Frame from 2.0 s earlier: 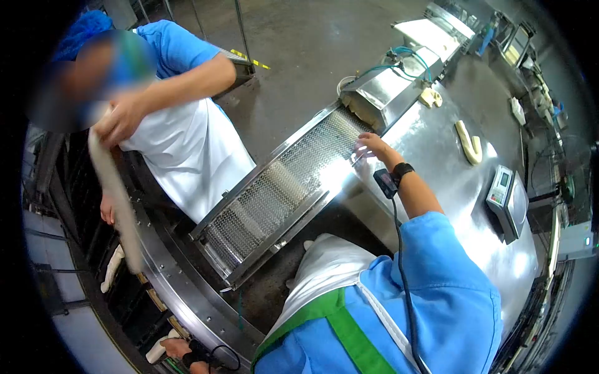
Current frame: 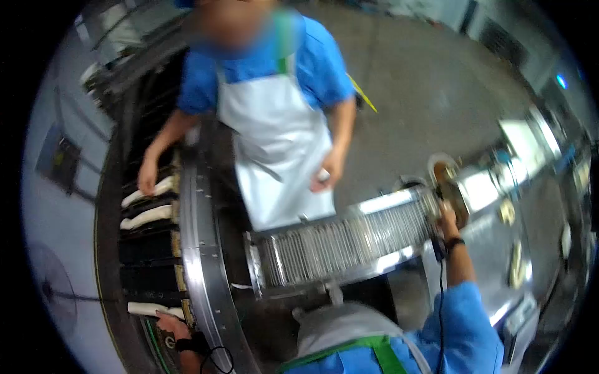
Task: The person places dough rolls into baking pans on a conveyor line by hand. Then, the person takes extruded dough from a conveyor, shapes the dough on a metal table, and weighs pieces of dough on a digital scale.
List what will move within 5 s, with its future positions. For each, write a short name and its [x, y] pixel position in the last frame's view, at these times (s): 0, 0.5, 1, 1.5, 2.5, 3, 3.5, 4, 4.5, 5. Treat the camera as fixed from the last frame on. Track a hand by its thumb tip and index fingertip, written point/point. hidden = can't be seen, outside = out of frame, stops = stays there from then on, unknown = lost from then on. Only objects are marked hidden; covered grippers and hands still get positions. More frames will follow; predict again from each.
long dough roll: hidden [441, 248] [219, 327] [145, 320] [145, 284] stops
black multi-slot baking pan: [152, 252] [149, 301] [133, 328] [122, 328] [134, 271] [141, 260] [138, 264] [131, 303] [144, 324] [144, 349]
left hand: [153, 311]/[161, 318] [163, 326]/[170, 329] [165, 338]/[162, 347] [164, 339]/[161, 348] [177, 327]/[164, 332] [154, 305]/[161, 312] [160, 310]/[154, 311] [156, 331]/[152, 337] [165, 354]/[160, 357] [173, 332]/[166, 328]
right hand: [436, 210]/[442, 206] [446, 252]/[444, 244] [269, 350]/[268, 315] [165, 321]/[170, 317] [221, 279]/[208, 264] [397, 253]/[396, 245] [431, 245]/[429, 238] [435, 254]/[433, 258] [433, 252]/[432, 255] [427, 248]/[426, 256]

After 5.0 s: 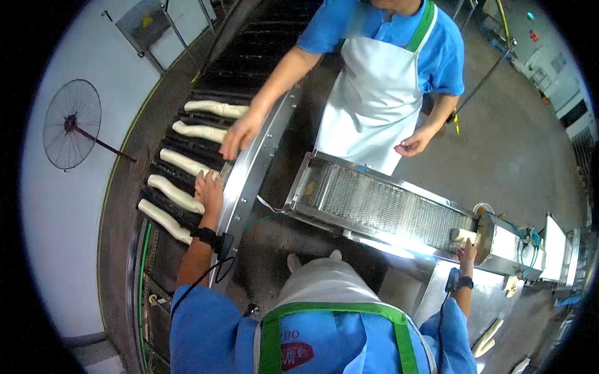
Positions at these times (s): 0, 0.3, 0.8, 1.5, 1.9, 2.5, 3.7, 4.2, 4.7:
long thick dough roll: [464, 236] [457, 237] [447, 235] [428, 244] [422, 239] [409, 235] [239, 81] [229, 124] [229, 124]
black multi-slot baking pan: [189, 166] [183, 187] [174, 212] [161, 229] [158, 229] [153, 272] [137, 325] [137, 325] hidden
left hand: [217, 178]/[211, 171] [219, 192]/[209, 181] [203, 219]/[197, 212] [236, 152]/[230, 142] [229, 152]/[228, 150] [187, 228]/[186, 230] [198, 210]/[206, 205] [213, 140]/[209, 141] [231, 123]/[234, 131]
right hand: [470, 237]/[465, 244] [460, 231]/[456, 241] [445, 231]/[443, 231] [426, 252]/[421, 250] [420, 251]/[416, 245] [410, 236]/[402, 235] [204, 105]/[198, 109] [278, 140]/[276, 142] [426, 189]/[421, 191]

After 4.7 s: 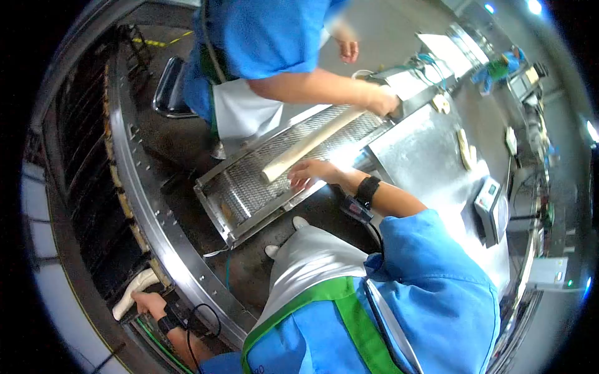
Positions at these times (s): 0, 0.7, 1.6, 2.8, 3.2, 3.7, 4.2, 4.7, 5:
long thick dough roll: [134, 291] [134, 291] [124, 285] [83, 346] [357, 116] [421, 148] [422, 172] stops
pile of curled dough strips: [466, 150] [466, 150] [466, 150] [466, 150] [466, 150] [466, 150] [471, 139] [496, 151] [479, 167]
left hand: [130, 300]/[138, 296] [124, 283]/[134, 291] [125, 277]/[125, 281] unknown
right hand: [292, 176]/[290, 178] [352, 115]/[356, 116] [363, 157]/[359, 156] [242, 261]/[216, 219] [428, 174]/[433, 151] [453, 177]/[452, 167] [468, 144]/[473, 143] [514, 151]/[513, 153] [474, 172]/[481, 168]

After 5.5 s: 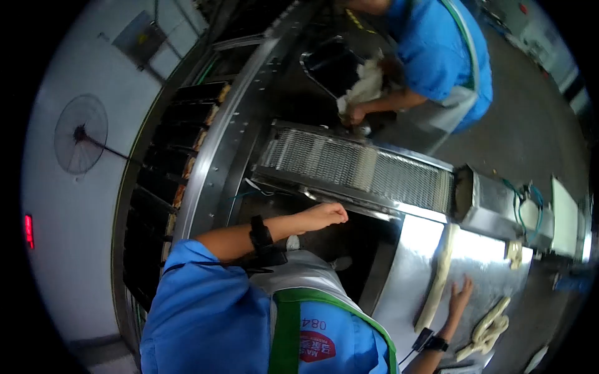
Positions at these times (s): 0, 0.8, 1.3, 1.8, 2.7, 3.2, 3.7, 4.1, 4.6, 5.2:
long thick dough roll: [440, 278] [445, 247] [450, 243] [446, 246] [456, 254] [475, 268] [475, 248] [457, 245] [448, 250] [462, 252]
left hand: [343, 219]/[346, 220] [229, 152]/[232, 149] [298, 125]/[304, 122] [334, 132]/[339, 131] [357, 136]/[360, 136] [340, 140]/[342, 140] [377, 140]/[380, 142] [385, 143]/[389, 145] [360, 148]/[363, 149] [317, 168]/[322, 165]
right hand: [454, 285]/[466, 274] [436, 257]/[449, 254] [442, 264]/[451, 265] [444, 200]/[457, 196] [463, 219]/[479, 221] [499, 252]/[501, 255] [463, 226]/[475, 219] [452, 243]/[464, 244] [463, 264]/[466, 277] [468, 243]/[477, 225]

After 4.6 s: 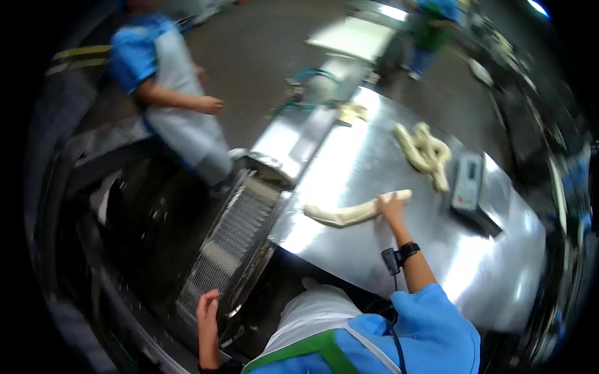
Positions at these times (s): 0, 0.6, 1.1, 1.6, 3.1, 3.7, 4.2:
long thick dough roll: [358, 212] [366, 196] [365, 219] [366, 207] [345, 199] [347, 208] [343, 208]
left hand: [215, 300]/[218, 296] [226, 337]/[225, 330] [227, 336]/[227, 329] [220, 365]/[220, 359] [204, 285]/[208, 280] [210, 285]/[214, 279] [210, 288]/[214, 283]
right hand: [379, 198]/[395, 193] [359, 186]/[343, 171] [342, 226]/[343, 215] [346, 198]/[354, 188] [372, 214]/[371, 195] [390, 223]/[382, 210] [378, 228]/[377, 211]

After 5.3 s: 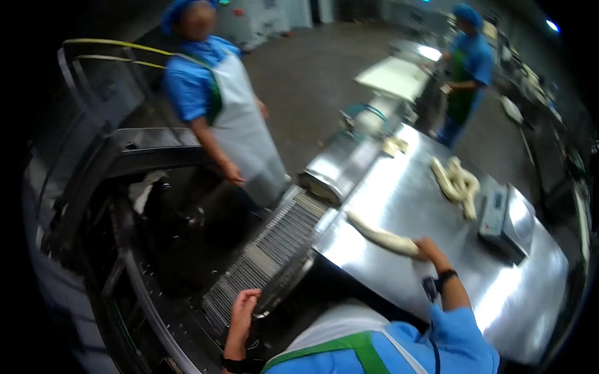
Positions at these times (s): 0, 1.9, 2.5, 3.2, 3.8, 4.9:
long thick dough roll: [384, 237] hidden [387, 203] [381, 219] [382, 227] [375, 228]

